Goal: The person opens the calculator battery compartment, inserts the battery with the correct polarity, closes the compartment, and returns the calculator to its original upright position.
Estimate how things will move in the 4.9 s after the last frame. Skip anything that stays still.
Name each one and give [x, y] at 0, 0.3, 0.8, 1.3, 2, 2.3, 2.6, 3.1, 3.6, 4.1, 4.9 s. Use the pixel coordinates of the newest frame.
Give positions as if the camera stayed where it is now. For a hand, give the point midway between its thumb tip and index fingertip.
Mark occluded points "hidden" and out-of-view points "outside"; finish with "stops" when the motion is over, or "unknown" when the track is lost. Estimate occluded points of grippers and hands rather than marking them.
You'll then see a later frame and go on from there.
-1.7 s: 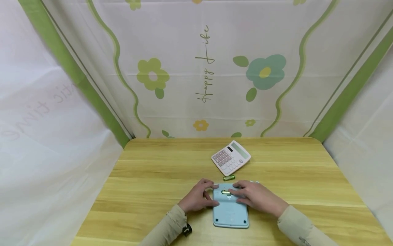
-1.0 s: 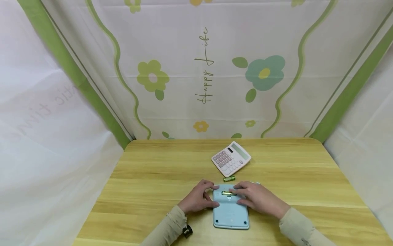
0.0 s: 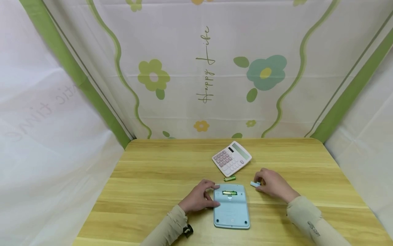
light blue battery cover: [255, 184] [255, 185] [256, 179] [255, 175] [253, 170] [254, 170] [254, 167] [252, 168] [252, 167] [252, 165] [247, 172]
right hand: [256, 189] [256, 188] [257, 182] [255, 175] [252, 167] [253, 165] [253, 165] [250, 170] [251, 170] [253, 167] [248, 175]

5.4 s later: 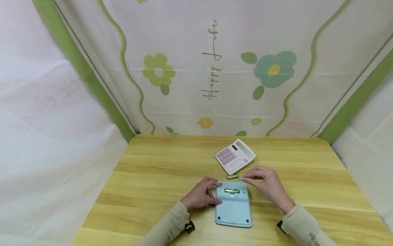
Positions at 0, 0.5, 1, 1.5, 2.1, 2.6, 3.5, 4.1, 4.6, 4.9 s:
light blue battery cover: [244, 178] [233, 190] [230, 190] [230, 190] [229, 191] [229, 191] [230, 191] [232, 191] stops
right hand: [243, 181] [232, 192] [230, 196] [230, 197] [230, 197] [231, 198] [231, 201] [242, 199] stops

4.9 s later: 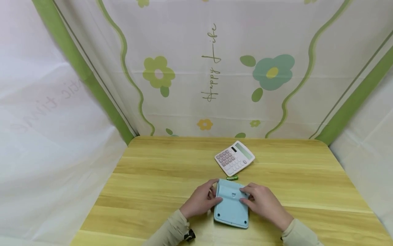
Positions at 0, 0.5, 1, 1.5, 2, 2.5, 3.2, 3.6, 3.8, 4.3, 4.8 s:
light blue calculator: [232, 204] [235, 200] [241, 198] [249, 196] [246, 198] [248, 200] [250, 202] [254, 196] [259, 194] [268, 186] [272, 176]
left hand: [221, 191] [229, 190] [245, 193] [257, 199] [244, 206] [242, 205] [239, 204] [242, 199] [248, 197] [258, 193] [253, 184]
right hand: [241, 198] [242, 194] [245, 178] [250, 182] [255, 180] [256, 181] [260, 188] [268, 181] [270, 183] [268, 188] [275, 179]

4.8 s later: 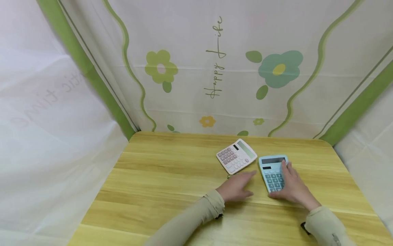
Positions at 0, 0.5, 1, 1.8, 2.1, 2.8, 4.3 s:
light blue calculator: [275, 176] [274, 160] [268, 154] stops
pink calculator: [236, 156] [238, 157] [237, 157] [238, 157] [238, 157] [235, 157] [216, 167]
left hand: [256, 183] [229, 162] [226, 162] unknown
right hand: [278, 178] [278, 166] [271, 160] [269, 160] [265, 156] [254, 156] [231, 157]

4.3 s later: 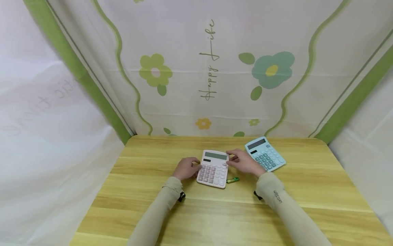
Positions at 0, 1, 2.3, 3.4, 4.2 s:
pink calculator: [213, 169] [213, 172] [214, 174] [215, 174] [219, 176]
green battery: [233, 180] [234, 181] [253, 166] hidden [257, 167]
right hand: [227, 158] [234, 182] [255, 169] [245, 173] [236, 185]

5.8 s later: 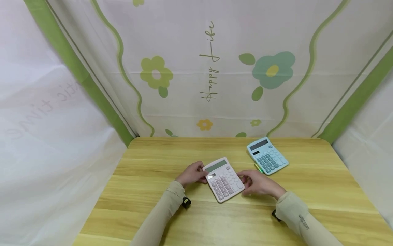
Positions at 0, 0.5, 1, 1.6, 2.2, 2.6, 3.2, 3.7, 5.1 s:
left hand: [207, 174] [207, 174] [207, 174] [208, 173] [213, 170] [215, 170] [217, 182] stops
right hand: [240, 186] [240, 186] [241, 186] [239, 183] [240, 180] [240, 181] [240, 181] [239, 175] [235, 165]

